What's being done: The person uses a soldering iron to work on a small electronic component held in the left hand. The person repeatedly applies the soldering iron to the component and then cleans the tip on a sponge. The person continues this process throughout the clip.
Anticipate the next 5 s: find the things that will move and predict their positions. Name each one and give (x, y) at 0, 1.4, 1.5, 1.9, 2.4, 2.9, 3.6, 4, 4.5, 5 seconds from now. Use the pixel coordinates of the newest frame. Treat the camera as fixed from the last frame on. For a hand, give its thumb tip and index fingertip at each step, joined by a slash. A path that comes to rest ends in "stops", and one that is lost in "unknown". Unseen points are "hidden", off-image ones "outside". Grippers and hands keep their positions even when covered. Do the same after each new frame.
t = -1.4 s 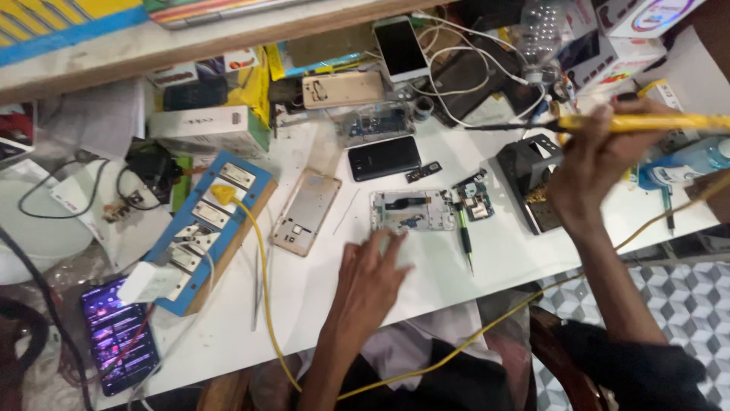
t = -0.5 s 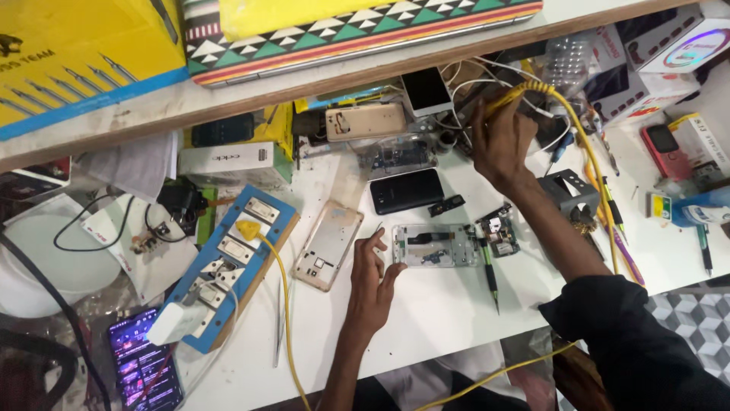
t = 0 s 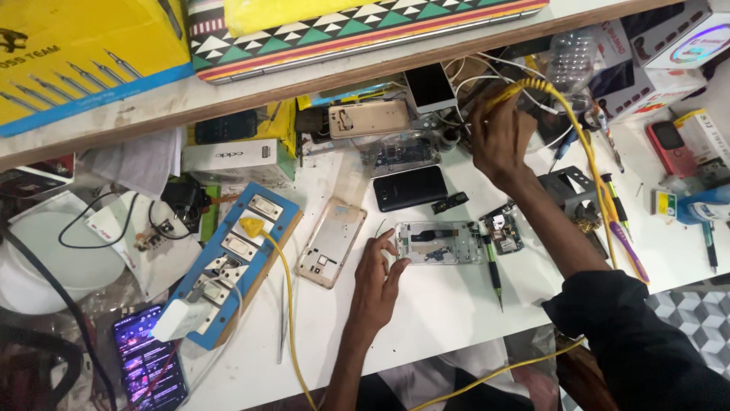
yellow soldering iron: (495, 100) (571, 273) (561, 271) (557, 269) (560, 270) (555, 269) (546, 265) (543, 267) (538, 264) (537, 264)
left hand: (407, 258)/(393, 231) (420, 286)/(412, 258) (418, 287)/(413, 263) (448, 292)/(451, 262) (424, 282)/(451, 264) (423, 281)/(445, 261) (436, 276)/(445, 252) (430, 285)/(438, 265) (421, 283)/(434, 265) (423, 282)/(436, 263)
right hand: (474, 103)/(472, 83) (597, 263)/(594, 268) (588, 263)/(587, 268) (581, 262)/(578, 267) (585, 263)/(582, 266) (579, 264)/(579, 270) (564, 257)/(568, 259) (566, 260)/(567, 265) (558, 253)/(556, 258) (560, 258)/(560, 261)

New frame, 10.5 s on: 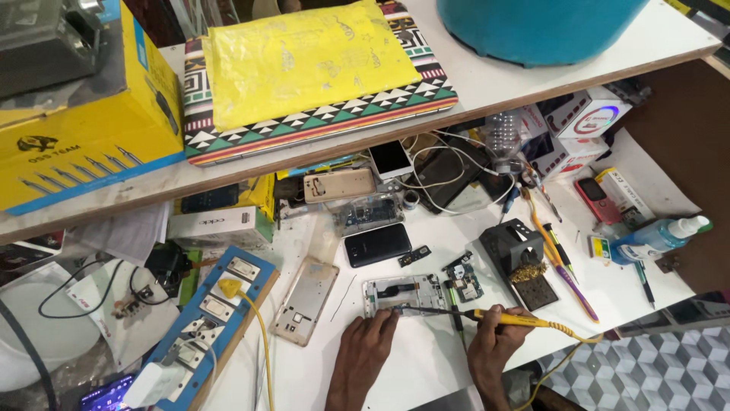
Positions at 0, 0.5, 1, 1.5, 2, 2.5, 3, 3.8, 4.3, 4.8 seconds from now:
yellow soldering iron: (481, 314) (480, 315) (478, 318) (471, 310) (445, 312) (483, 311) (487, 321) stops
left hand: (379, 335)/(392, 313) (380, 334)/(390, 314) (377, 336)/(387, 317) (377, 336)/(389, 315) (374, 336)/(385, 316) (377, 334)/(388, 315) (382, 331)/(395, 311) (392, 326)/(391, 308) (396, 328)/(395, 312) (380, 333)/(391, 313)
right hand: (495, 306)/(503, 312) (494, 307)/(499, 313) (492, 311)/(495, 315) (464, 298)/(480, 303) (430, 309)/(447, 306) (489, 305)/(494, 309) (503, 315)/(498, 317) (504, 311)/(501, 313) (501, 311)/(499, 313) (498, 313)/(495, 314)

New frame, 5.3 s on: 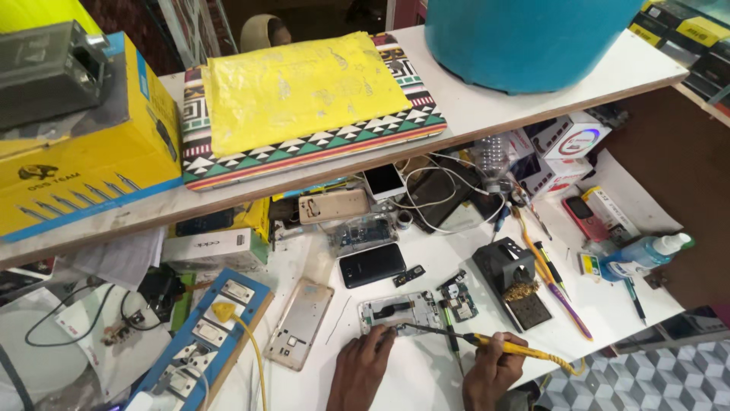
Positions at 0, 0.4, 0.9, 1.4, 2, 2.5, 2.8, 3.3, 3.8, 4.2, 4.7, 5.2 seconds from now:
yellow soldering iron: (488, 341) (489, 335) (482, 337) (486, 341) (486, 340) (480, 333) (480, 332) (481, 335) (479, 338) (472, 340) stops
right hand: (501, 334)/(499, 337) (502, 328)/(501, 335) (495, 328)/(496, 336) (500, 332)/(500, 336) (502, 331)/(500, 336) (494, 322)/(492, 328) (493, 323)/(492, 329) (494, 327)/(495, 333) (491, 332)/(494, 336) (484, 333)/(487, 338) (484, 336)/(482, 344) (480, 338)/(480, 344)

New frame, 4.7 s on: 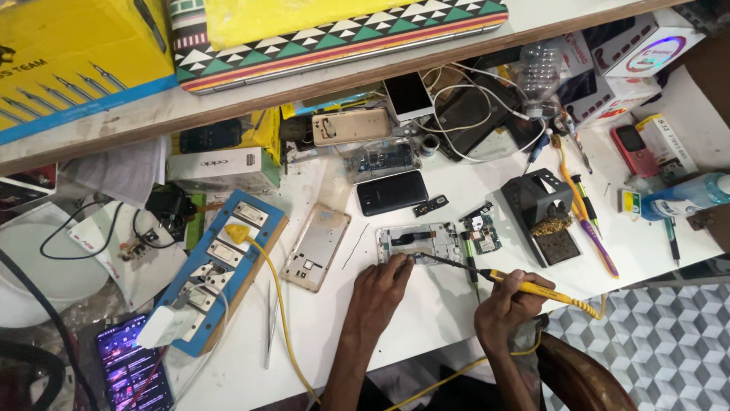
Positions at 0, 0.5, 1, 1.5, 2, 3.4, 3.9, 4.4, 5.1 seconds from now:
yellow soldering iron: (503, 276) (500, 278) (497, 280) (500, 283) (495, 280) (498, 281) (490, 286) stops
right hand: (519, 272)/(514, 279) (513, 273)/(510, 279) (510, 275)/(513, 279) (516, 279)/(503, 288) (509, 278)/(500, 283) (510, 275)/(506, 282) (499, 283)/(500, 291) (489, 286)/(497, 290) (497, 283)/(506, 292)

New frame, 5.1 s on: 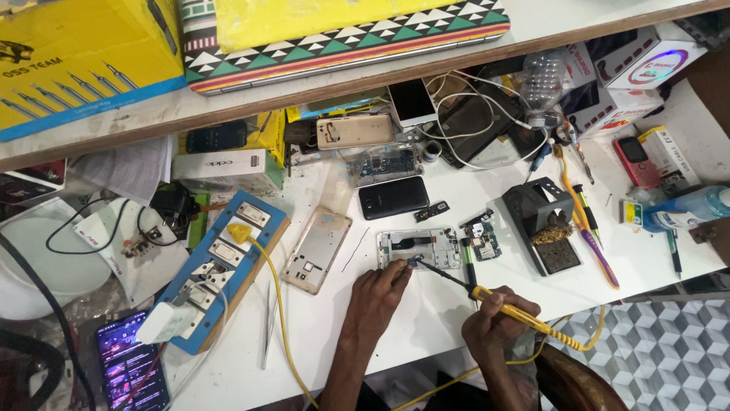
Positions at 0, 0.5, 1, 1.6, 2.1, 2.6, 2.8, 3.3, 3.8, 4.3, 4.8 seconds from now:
yellow soldering iron: (485, 295) (487, 294) (488, 293) (498, 291) (498, 288) (504, 289) (509, 287) (512, 286) (522, 286) (533, 281) (528, 274)
left hand: (395, 284)/(405, 267) (396, 285)/(405, 268) (397, 285)/(405, 270) (394, 284)/(408, 264) (393, 286)/(403, 265) (406, 279)/(412, 264) (411, 269)/(414, 260) (428, 258)/(422, 248) (424, 269)/(423, 255) (413, 269)/(425, 256) (401, 279)/(416, 265)
right hand: (495, 289)/(504, 298) (501, 290)/(510, 297) (503, 288)/(507, 298) (516, 290)/(520, 292) (513, 286)/(514, 291) (524, 283)/(529, 284) (542, 269)/(543, 276) (533, 249)/(529, 268) (547, 260)/(544, 272) (562, 272)/(557, 270) (548, 271)/(535, 270)

